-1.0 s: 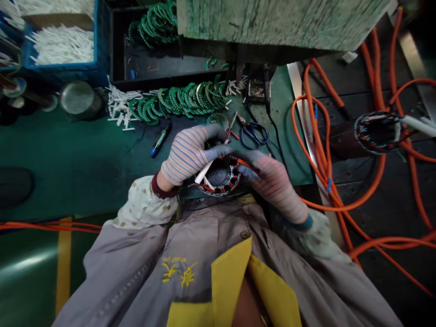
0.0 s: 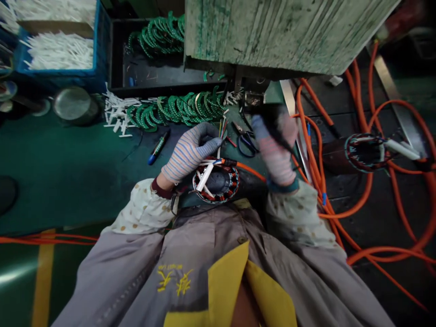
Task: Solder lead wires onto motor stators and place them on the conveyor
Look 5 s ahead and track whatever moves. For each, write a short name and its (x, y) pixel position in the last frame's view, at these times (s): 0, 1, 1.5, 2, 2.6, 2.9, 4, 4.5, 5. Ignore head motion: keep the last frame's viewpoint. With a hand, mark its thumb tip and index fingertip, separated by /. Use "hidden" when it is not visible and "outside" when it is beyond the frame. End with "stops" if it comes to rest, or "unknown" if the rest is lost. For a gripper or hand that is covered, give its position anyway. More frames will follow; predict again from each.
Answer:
black soldering iron: (264, 127) (249, 170) (247, 170) (248, 162) (250, 150) (242, 148) (250, 166) (246, 149) (251, 167)
left hand: (225, 140)/(217, 141) (211, 142)/(208, 141) (211, 144)/(206, 142) (214, 142)/(205, 142) (213, 141)/(206, 142) (214, 140)/(208, 141) (213, 140)/(209, 140) stops

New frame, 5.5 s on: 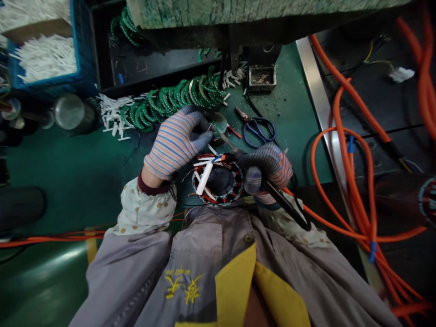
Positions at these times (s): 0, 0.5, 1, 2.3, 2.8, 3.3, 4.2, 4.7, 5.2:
motor stator with orange cable: (218, 181) (218, 182) (218, 181) (217, 183) (216, 183) (216, 182) (214, 182) (212, 179) (213, 173)
black soldering iron: (251, 167) (242, 145) (255, 163) (240, 143) (247, 163) (251, 158) (247, 164) (298, 119) (270, 72)
left hand: (206, 135)/(206, 133) (210, 131)/(206, 131) (209, 129)/(206, 129) (210, 128)/(206, 128) (205, 130)/(204, 130) (207, 128)/(205, 129) (205, 126)/(203, 131) (204, 125)/(202, 128) (203, 120)/(202, 123)
right hand: (235, 169)/(229, 163) (229, 137)/(219, 128) (240, 151)/(230, 149) (225, 132)/(220, 125) (240, 162)/(229, 157) (248, 155)/(232, 149) (240, 157)/(228, 155) (286, 106)/(276, 94) (244, 78)/(242, 70)

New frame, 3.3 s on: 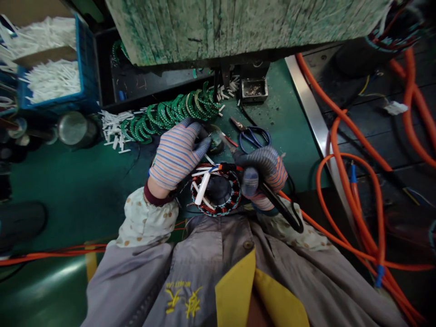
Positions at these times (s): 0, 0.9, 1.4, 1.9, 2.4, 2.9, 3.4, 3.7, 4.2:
motor stator with orange cable: (216, 190) (214, 190) (212, 187) (212, 182) (218, 185) (220, 185) stops
black soldering iron: (248, 167) (244, 173) (291, 128) (263, 85) (259, 89) stops
blue-handled scissors: (249, 135) (249, 135) (249, 135) (249, 135) (257, 142) (238, 151) (248, 152) (257, 137) (254, 132)
left hand: (204, 139)/(203, 140) (202, 137)/(201, 142) (201, 136)/(200, 139) (199, 132)/(200, 135) (205, 142)/(198, 142) (205, 141)/(198, 143) (207, 138)/(208, 138) (161, 143)/(160, 141) (177, 199)/(189, 186)
right hand: (244, 166)/(229, 159) (236, 168)/(225, 165) (277, 118)/(267, 107) (237, 92)/(236, 84) (248, 145)/(242, 128) (239, 155)/(234, 143) (240, 153)/(236, 147) (265, 157)/(257, 143) (230, 195)/(221, 196)

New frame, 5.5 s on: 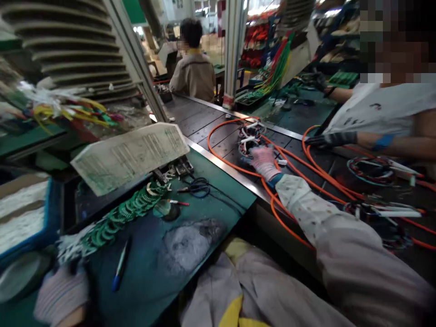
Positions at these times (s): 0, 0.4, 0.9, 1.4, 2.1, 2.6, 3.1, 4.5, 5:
motor stator with orange cable: (251, 145) (265, 154) stops
left hand: (102, 258)/(91, 280) (74, 275)/(74, 270) (114, 227)/(124, 218) (162, 217)/(174, 207) (224, 227)/(228, 219) unknown
right hand: (245, 159)/(253, 158) (212, 165)/(215, 163) (212, 169)/(215, 167) (210, 169)/(213, 167) (210, 171)/(210, 170) (209, 170)/(209, 170) (202, 171)/(205, 167) (201, 166)/(203, 165) (202, 167)/(203, 165)

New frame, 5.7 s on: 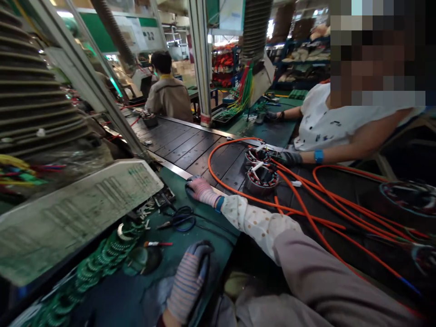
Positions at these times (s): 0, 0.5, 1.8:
left hand: (202, 260)/(208, 250) (204, 261)/(211, 255) (206, 264)/(214, 257)
right hand: (187, 191)/(188, 188) (187, 193)/(187, 190) (188, 178)/(185, 182)

